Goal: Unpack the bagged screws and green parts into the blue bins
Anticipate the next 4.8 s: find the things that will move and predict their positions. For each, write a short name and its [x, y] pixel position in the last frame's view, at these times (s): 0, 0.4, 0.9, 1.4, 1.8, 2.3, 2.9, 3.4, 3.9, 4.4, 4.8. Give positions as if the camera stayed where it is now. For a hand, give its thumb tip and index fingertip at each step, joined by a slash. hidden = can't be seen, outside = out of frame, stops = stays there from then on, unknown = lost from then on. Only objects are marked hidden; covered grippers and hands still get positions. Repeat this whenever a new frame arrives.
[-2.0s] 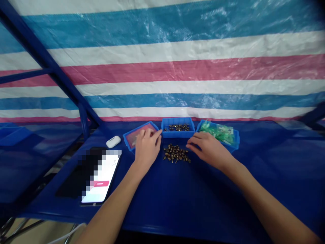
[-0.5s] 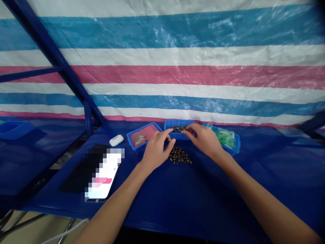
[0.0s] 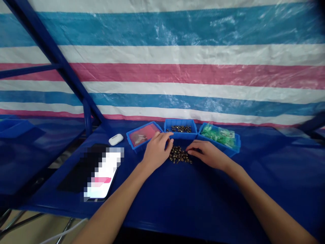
small dark brass screw: hidden hidden hidden hidden hidden hidden hidden hidden [190, 163] [187, 148] [184, 149]
left hand: [172, 140]/[175, 135] [175, 142]/[177, 139] [181, 150]/[182, 149] [181, 149]/[183, 150] [182, 151]/[183, 153] [182, 148]/[183, 148] [182, 148]/[182, 148] [176, 139]/[177, 145] [173, 138]/[173, 144] [178, 144]/[178, 146] [183, 150]/[184, 153]
right hand: [188, 152]/[185, 152] [190, 147]/[188, 147] [185, 151]/[182, 147] [187, 152]/[180, 150] [188, 153]/[181, 151] [188, 151]/[182, 147] [187, 151]/[181, 146] [188, 136]/[188, 133] [189, 166]/[195, 162] [192, 152]/[192, 151] [188, 153]/[185, 151]

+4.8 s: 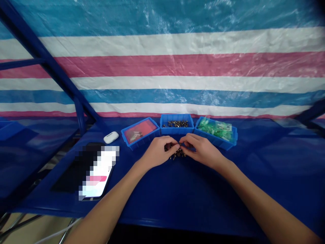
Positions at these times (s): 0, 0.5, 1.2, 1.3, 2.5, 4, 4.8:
small dark brass screw: hidden hidden [183, 151] [185, 148] [178, 144] stops
left hand: [178, 146]/[179, 148] [171, 137]/[170, 143] [168, 136]/[167, 141] [168, 137]/[168, 142] [176, 146]/[177, 146] stops
right hand: [184, 148]/[181, 146] [179, 145]/[178, 144] [185, 155]/[190, 154] [188, 149]/[189, 150] [180, 148]/[179, 151] [181, 146]/[179, 142] [180, 147]/[176, 146]

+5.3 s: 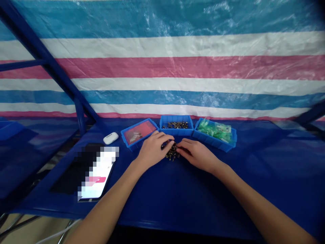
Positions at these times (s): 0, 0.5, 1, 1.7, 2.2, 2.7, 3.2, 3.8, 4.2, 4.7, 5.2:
small dark brass screw: hidden hidden [181, 147] [178, 142] [177, 142] [176, 142] hidden hidden hidden hidden hidden
left hand: [172, 142]/[174, 141] [167, 137]/[168, 138] [170, 140]/[170, 142] [176, 145]/[177, 142] [175, 144]/[176, 144] [169, 137]/[170, 135] [169, 138]/[170, 138] [174, 143]/[175, 141] [176, 145]/[177, 146] stops
right hand: [178, 150]/[176, 150] [182, 146]/[183, 146] [184, 148]/[181, 149] [182, 145]/[178, 140] [180, 146]/[177, 143] [180, 142]/[179, 145] [180, 152]/[180, 150] [184, 147]/[180, 144] [181, 147]/[177, 142] [181, 149]/[179, 151] [180, 149]/[179, 150]

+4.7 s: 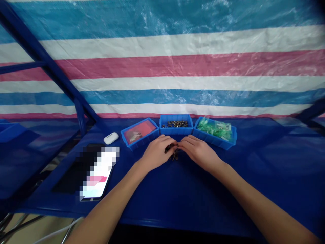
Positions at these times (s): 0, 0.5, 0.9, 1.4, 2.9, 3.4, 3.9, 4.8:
small dark brass screw: [177, 144] [178, 145] [177, 134] hidden hidden hidden hidden hidden
left hand: [176, 147]/[178, 147] [176, 145]/[177, 146] [168, 135]/[171, 135] [165, 133]/[168, 135] [162, 130]/[165, 138] [166, 133]/[166, 141] [169, 136]/[168, 144] [171, 139]/[170, 144]
right hand: [180, 148]/[178, 150] [179, 148]/[179, 149] [179, 138]/[180, 140] [181, 148]/[179, 146] [180, 134]/[181, 133] [180, 143]/[176, 140] stops

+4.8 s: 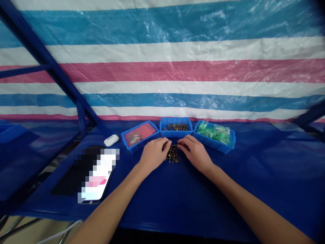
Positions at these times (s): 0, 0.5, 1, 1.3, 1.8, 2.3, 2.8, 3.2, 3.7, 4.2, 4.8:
left hand: [171, 142]/[170, 147] [174, 145]/[175, 147] [170, 139]/[170, 140] [162, 133]/[165, 134] [166, 138]/[166, 141] [168, 140]/[169, 143] [173, 145]/[174, 147] [174, 146]/[175, 147] [162, 133]/[165, 133] [165, 138]/[167, 139] [172, 143]/[173, 144]
right hand: [180, 145]/[177, 144] [179, 148]/[175, 145] [179, 150]/[175, 150] [178, 136]/[182, 141] [179, 145]/[176, 144] [179, 145]/[177, 145] [177, 147]/[175, 143] [178, 147]/[172, 147] [178, 136]/[184, 142] [177, 148]/[172, 144] [178, 145]/[173, 143]

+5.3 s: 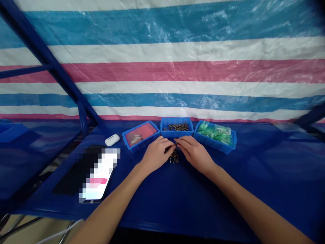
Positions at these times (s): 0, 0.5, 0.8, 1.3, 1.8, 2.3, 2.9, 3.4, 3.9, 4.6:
small dark brass screw: hidden hidden hidden [177, 149] [175, 142] [175, 143] hidden hidden hidden hidden
left hand: [175, 146]/[175, 149] [165, 135]/[166, 142] [166, 136]/[164, 144] [168, 138]/[163, 148] [175, 144]/[176, 143] [174, 146]/[175, 146] [167, 136]/[168, 134] [164, 136]/[167, 135] [165, 139]/[168, 139] [168, 140]/[169, 143]
right hand: [180, 146]/[173, 141] [182, 134]/[187, 140] [181, 144]/[181, 145] [179, 148]/[177, 147] [178, 145]/[176, 142] [178, 147]/[173, 144] [183, 134]/[188, 138] [194, 133]/[194, 134] [200, 146]/[202, 146] [190, 147]/[194, 147]

